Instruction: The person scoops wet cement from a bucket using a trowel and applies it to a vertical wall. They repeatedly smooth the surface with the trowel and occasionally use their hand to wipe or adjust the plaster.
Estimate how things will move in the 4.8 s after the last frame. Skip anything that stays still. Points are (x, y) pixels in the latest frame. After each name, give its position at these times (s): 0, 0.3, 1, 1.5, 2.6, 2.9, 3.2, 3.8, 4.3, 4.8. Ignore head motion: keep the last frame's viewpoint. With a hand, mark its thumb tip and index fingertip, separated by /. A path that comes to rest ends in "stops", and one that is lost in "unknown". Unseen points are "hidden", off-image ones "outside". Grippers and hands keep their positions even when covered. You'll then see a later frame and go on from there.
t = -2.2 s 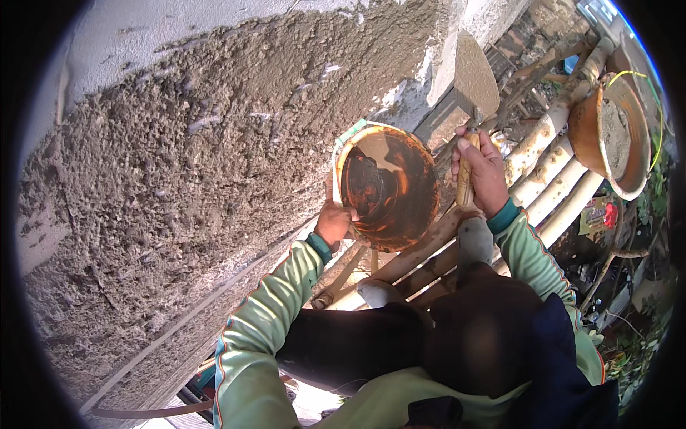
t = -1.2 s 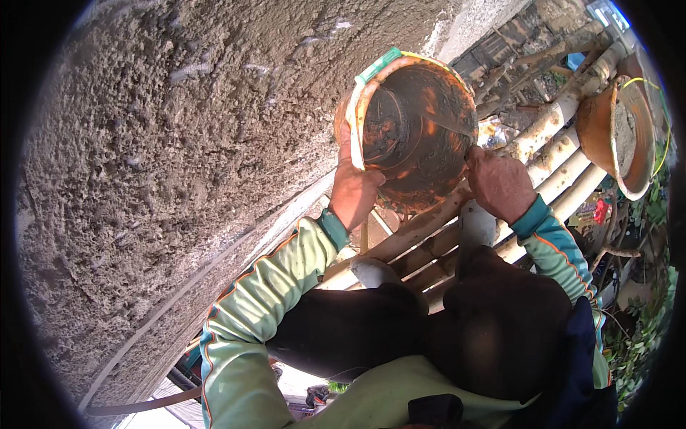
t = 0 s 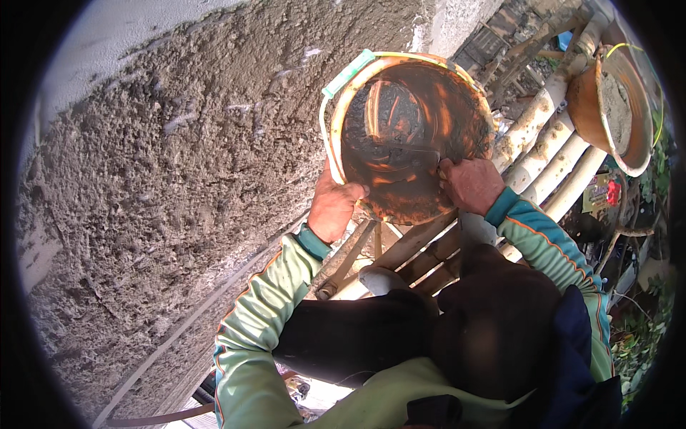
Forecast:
nearly empty orange bucket: (409, 137) (413, 144) (410, 137) (419, 129) (369, 193) (344, 208) (314, 238) outside (218, 414) hidden
wooden-handled trowel: (427, 157) (423, 162) (436, 143) (445, 137) (464, 99) (497, 51) (476, 119) (453, 118) (469, 121) (594, 194)
left hand: (366, 189)/(359, 156) (363, 193)/(361, 161) (368, 190)/(351, 131) (382, 199)/(364, 130) (335, 222)/(330, 203) (316, 245)/(314, 226) (320, 286)/(301, 272) outside (278, 389)/(264, 382) (256, 309)/(230, 251)
right hand: (445, 172)/(449, 157) (447, 170)/(445, 156) (460, 170)/(455, 154) (453, 163)/(460, 154) (456, 85)/(457, 87) (480, 74)/(477, 64) (462, 107)/(463, 110) (450, 135)/(459, 127) (475, 148)/(474, 147) (562, 194)/(568, 190)

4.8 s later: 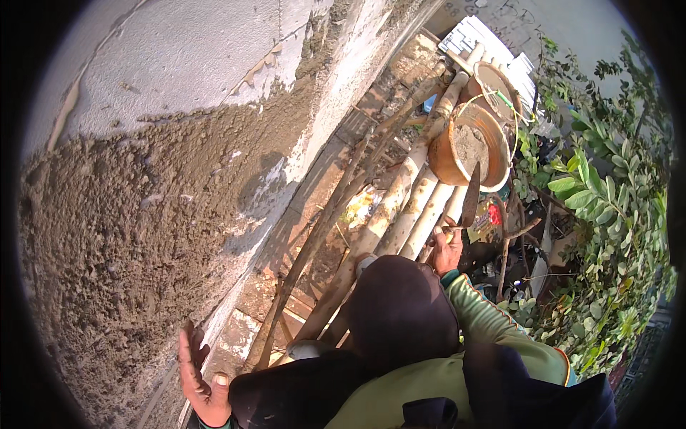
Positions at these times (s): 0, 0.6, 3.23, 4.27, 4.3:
wooden-handled trowel: (465, 218) (471, 203) hidden hidden hidden
orange bucket of mortar: (469, 149) (471, 150) (433, 227) hidden hidden
right hand: (438, 229)/(442, 225) (478, 188)/(476, 191) (429, 251)/(432, 251) (190, 143)/(183, 113) (189, 145)/(182, 114)

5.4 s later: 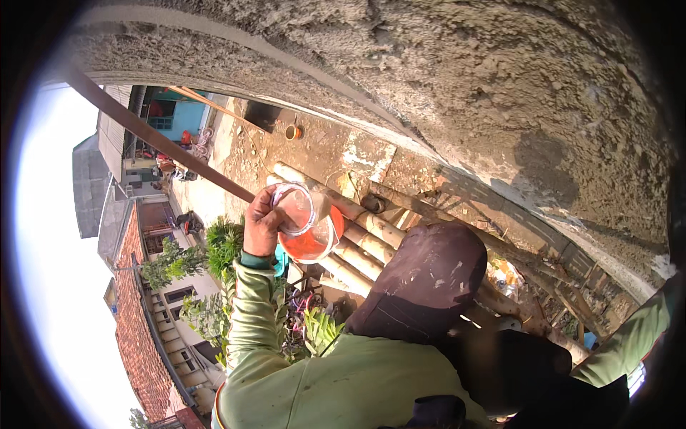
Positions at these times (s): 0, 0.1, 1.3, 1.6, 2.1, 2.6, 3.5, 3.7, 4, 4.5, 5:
wooden-handled trowel: hidden hidden outside outside outside (550, 423) (534, 392) (531, 386) (547, 419) (541, 426) (524, 398)
clear plastic cup: (297, 208) (317, 202) (549, 393) (547, 403) (562, 387) (600, 314) (294, 231) hidden hidden hidden hidden
left hand: (283, 214)/(288, 192) (296, 205)/(303, 180) (536, 379)/(562, 382) (545, 387)/(555, 401) (544, 399)/(547, 400) (574, 300)/(619, 290) (291, 229)/(277, 228) (337, 203)/(313, 186) (576, 289)/(594, 250) (521, 358)/(520, 349) (515, 368)/(526, 353)

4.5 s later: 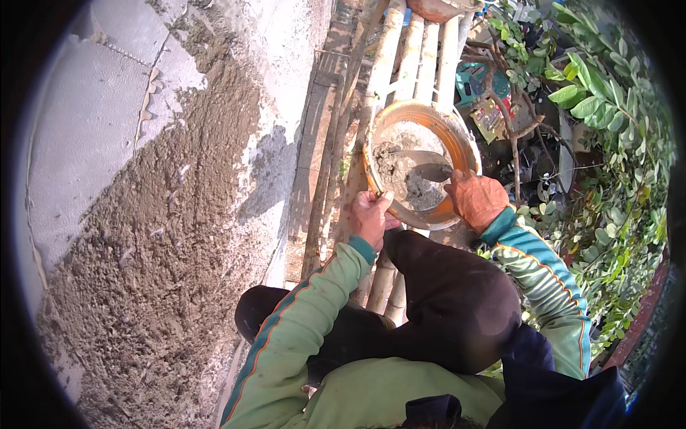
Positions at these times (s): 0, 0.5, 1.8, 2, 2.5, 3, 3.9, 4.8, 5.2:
wooden-handled trowel: (446, 175) (427, 197) (393, 189) (425, 191) (423, 186) (450, 132) (423, 165) (420, 145) (425, 123)
orange bucket of mortar: (422, 164) (418, 166) (416, 166) (416, 167) (419, 163) (420, 149) (416, 159) (419, 145) (413, 146)
left hand: (388, 194)/(380, 196) (399, 204)/(383, 184) (391, 202)/(376, 179) (389, 200)/(368, 175) (399, 199)/(373, 182) (375, 197)/(374, 188) (362, 191)/(362, 187) (415, 204)/(412, 202) (392, 174)/(384, 174)
right hand: (452, 188)/(462, 184) (426, 176)/(431, 192) (404, 185)/(409, 177) (461, 189)/(467, 187) (428, 169)/(431, 185) (476, 152)/(482, 151) (449, 178)/(454, 172) (442, 163)/(447, 158) (448, 118)/(454, 120)

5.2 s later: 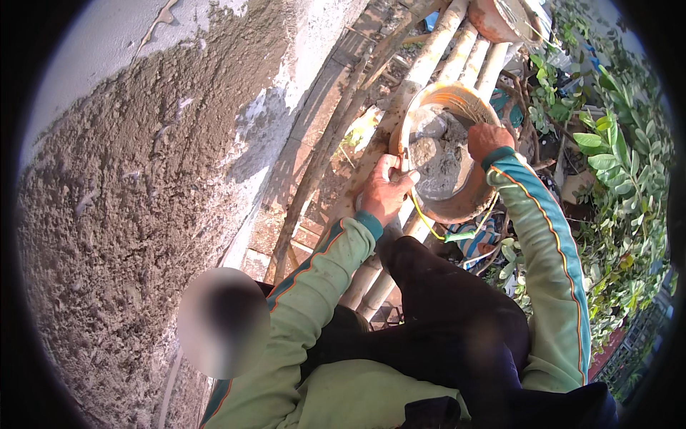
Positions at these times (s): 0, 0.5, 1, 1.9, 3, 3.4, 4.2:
wooden-handled trowel: (465, 134) (466, 171) (465, 145) (462, 183) (464, 157) (473, 199) (473, 199)
left hand: (416, 175)/(406, 171) (418, 172)/(407, 170) (415, 173)/(408, 169) (420, 171)/(410, 172) (412, 174)/(402, 170) (318, 130)/(362, 121) (279, 368)/(265, 352)
right hand: (482, 135)/(487, 139) (484, 189)/(489, 190) (477, 162)/(477, 163) (465, 201)/(473, 200) (482, 176)/(484, 172) (446, 167)/(455, 142) (316, 289)/(287, 279)

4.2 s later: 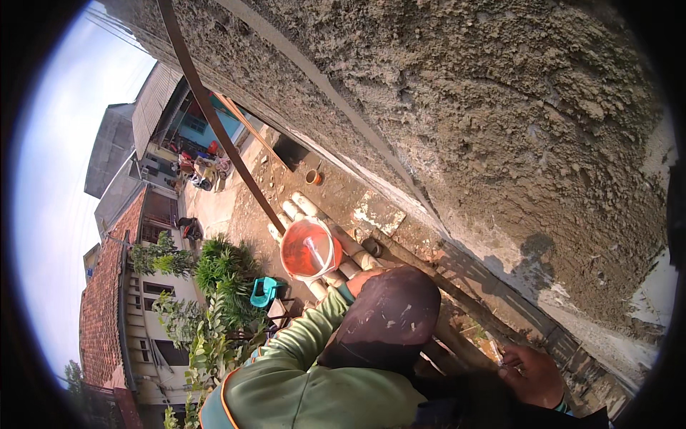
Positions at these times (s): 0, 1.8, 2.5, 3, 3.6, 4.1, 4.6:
right hand: (503, 375)/(509, 354) outside outside/(537, 426) (476, 314)/(492, 307) (510, 279)/(518, 275) (517, 269)/(524, 266) (555, 423)/(557, 426)

